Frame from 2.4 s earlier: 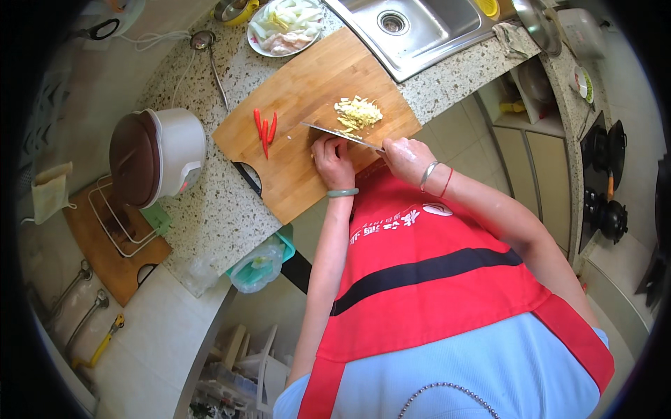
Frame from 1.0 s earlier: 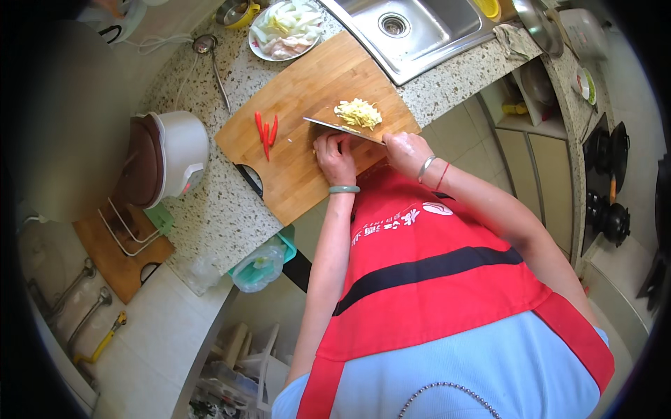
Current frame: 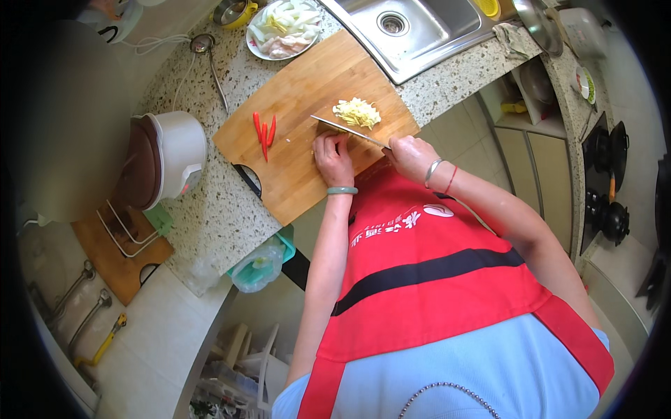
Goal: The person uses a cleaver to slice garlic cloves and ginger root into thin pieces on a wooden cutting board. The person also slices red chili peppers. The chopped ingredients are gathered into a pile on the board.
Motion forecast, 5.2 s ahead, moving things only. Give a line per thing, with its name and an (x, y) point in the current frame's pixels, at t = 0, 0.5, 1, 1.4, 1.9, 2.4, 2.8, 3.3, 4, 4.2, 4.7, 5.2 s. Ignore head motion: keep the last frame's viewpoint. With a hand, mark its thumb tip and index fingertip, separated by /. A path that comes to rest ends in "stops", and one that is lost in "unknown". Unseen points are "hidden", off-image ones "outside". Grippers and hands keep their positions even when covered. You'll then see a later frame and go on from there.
steel cleaver with black handle: (354, 133) (353, 132) (351, 125) (356, 127) (356, 129) (358, 128) (354, 129) (360, 136) (356, 135) (354, 136) (356, 138) (365, 118)
piece of ginger: hidden hidden (340, 137) (342, 127) hidden hidden hidden hidden hidden hidden hidden (349, 124)
left hand: (343, 137)/(340, 140) (342, 137)/(338, 140) (342, 142)/(336, 140) (346, 136)/(339, 134) (344, 134)/(341, 137) (344, 134)/(339, 137) (342, 134)/(339, 136) (342, 138)/(339, 139) (342, 140)/(337, 142) (343, 139)/(339, 143) (340, 140)/(337, 144) (344, 128)/(342, 126)
right hand: (387, 154)/(397, 155) (383, 151)/(398, 156) (382, 142)/(393, 143) (385, 145)/(400, 145) (383, 147)/(397, 148) (387, 146)/(402, 146) (380, 148)/(392, 146) (389, 154)/(403, 153) (385, 153)/(398, 151) (382, 155)/(395, 153) (386, 155)/(401, 153) (394, 137)/(405, 137)

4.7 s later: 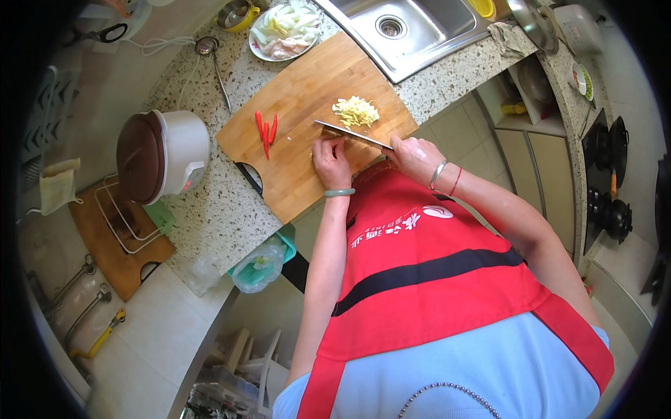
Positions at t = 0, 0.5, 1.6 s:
steel cleaver with black handle: (356, 136) (364, 116) (388, 128)
left hand: (341, 139)/(338, 143) (345, 127)/(342, 125) (355, 115)/(355, 110)
right hand: (386, 152)/(400, 151) (394, 134)/(404, 135) (422, 120)/(416, 113)

